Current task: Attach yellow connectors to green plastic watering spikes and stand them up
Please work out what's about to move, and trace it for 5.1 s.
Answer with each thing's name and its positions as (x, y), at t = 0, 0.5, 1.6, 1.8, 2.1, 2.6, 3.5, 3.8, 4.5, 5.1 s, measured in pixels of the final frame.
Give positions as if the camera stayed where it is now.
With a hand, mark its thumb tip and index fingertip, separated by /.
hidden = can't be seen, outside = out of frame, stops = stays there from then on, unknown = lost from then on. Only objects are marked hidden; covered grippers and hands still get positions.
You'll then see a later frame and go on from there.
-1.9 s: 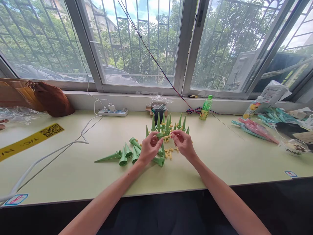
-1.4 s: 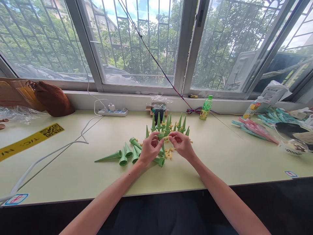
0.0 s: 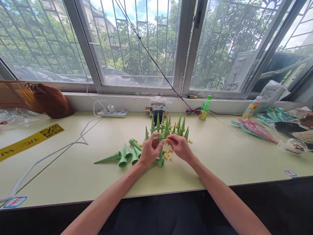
right hand: (167, 140)/(167, 142) (167, 140)/(167, 142) (168, 139)/(168, 144) (166, 140)/(166, 139) (167, 139)/(168, 144) (168, 139)/(167, 140) (168, 138)/(168, 143) (167, 140)/(168, 144) (168, 139)/(171, 148) (167, 141)/(168, 142)

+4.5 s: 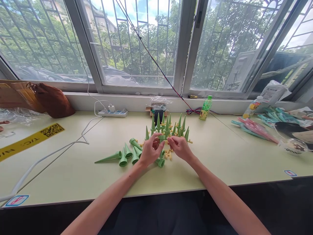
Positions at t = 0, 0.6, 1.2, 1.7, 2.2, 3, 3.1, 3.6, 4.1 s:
right hand: (168, 138)/(171, 148) (167, 140)/(168, 142) (167, 141)/(168, 143) (168, 139)/(168, 141) (170, 138)/(172, 144) (168, 139)/(169, 144) (167, 140)/(167, 142) (168, 139)/(170, 145) (169, 137)/(174, 145)

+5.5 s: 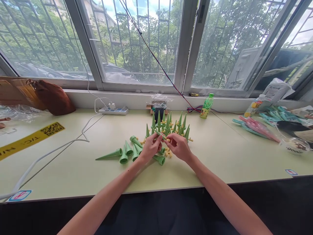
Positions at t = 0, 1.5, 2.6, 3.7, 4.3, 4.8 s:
green plastic watering spike: (161, 136) (162, 137) (160, 136) (141, 129) (142, 130) (142, 131)
left hand: (164, 135)/(165, 138) (164, 137)/(162, 143) (163, 137)/(161, 139) (143, 129)/(140, 132) (144, 131)/(142, 132) (151, 148)/(157, 148)
right hand: (166, 141)/(167, 141) (166, 144)/(168, 148) (167, 138)/(168, 143) (165, 141)/(170, 148) (164, 142)/(170, 149) (166, 141)/(168, 147)

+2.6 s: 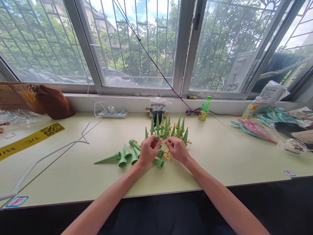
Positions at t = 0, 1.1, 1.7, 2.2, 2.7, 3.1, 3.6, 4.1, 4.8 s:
green plastic watering spike: (159, 139) (140, 132) (142, 133) stops
green plastic watering spike: (159, 153) (159, 153) (159, 153) (159, 153) (160, 151) (162, 143) (161, 143) stops
left hand: (162, 140)/(160, 141) (142, 132)/(140, 135) (143, 134)/(142, 135) (151, 151)/(156, 150) (152, 149)/(157, 151) (158, 142)/(164, 141) (164, 142)/(160, 145) (159, 136)/(158, 141) (162, 138)/(159, 143)
right hand: (166, 141)/(167, 146) (164, 144)/(169, 151) (164, 145)/(169, 151) (165, 144)/(167, 149) (161, 146)/(162, 149) (162, 147)/(162, 148) (161, 145)/(161, 145) (161, 146)/(161, 142) (161, 147)/(162, 142)

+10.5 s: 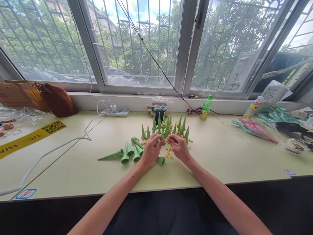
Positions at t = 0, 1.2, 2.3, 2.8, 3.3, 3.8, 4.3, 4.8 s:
green plastic watering spike: (162, 141) (166, 141) (163, 139) (165, 135) stops
left hand: (164, 140)/(163, 142) (166, 140)/(164, 136) (166, 142)/(166, 141) (158, 134)/(164, 147) (163, 137)/(166, 145) (167, 143)/(168, 139) (166, 140)/(167, 137) (163, 136)/(166, 148)

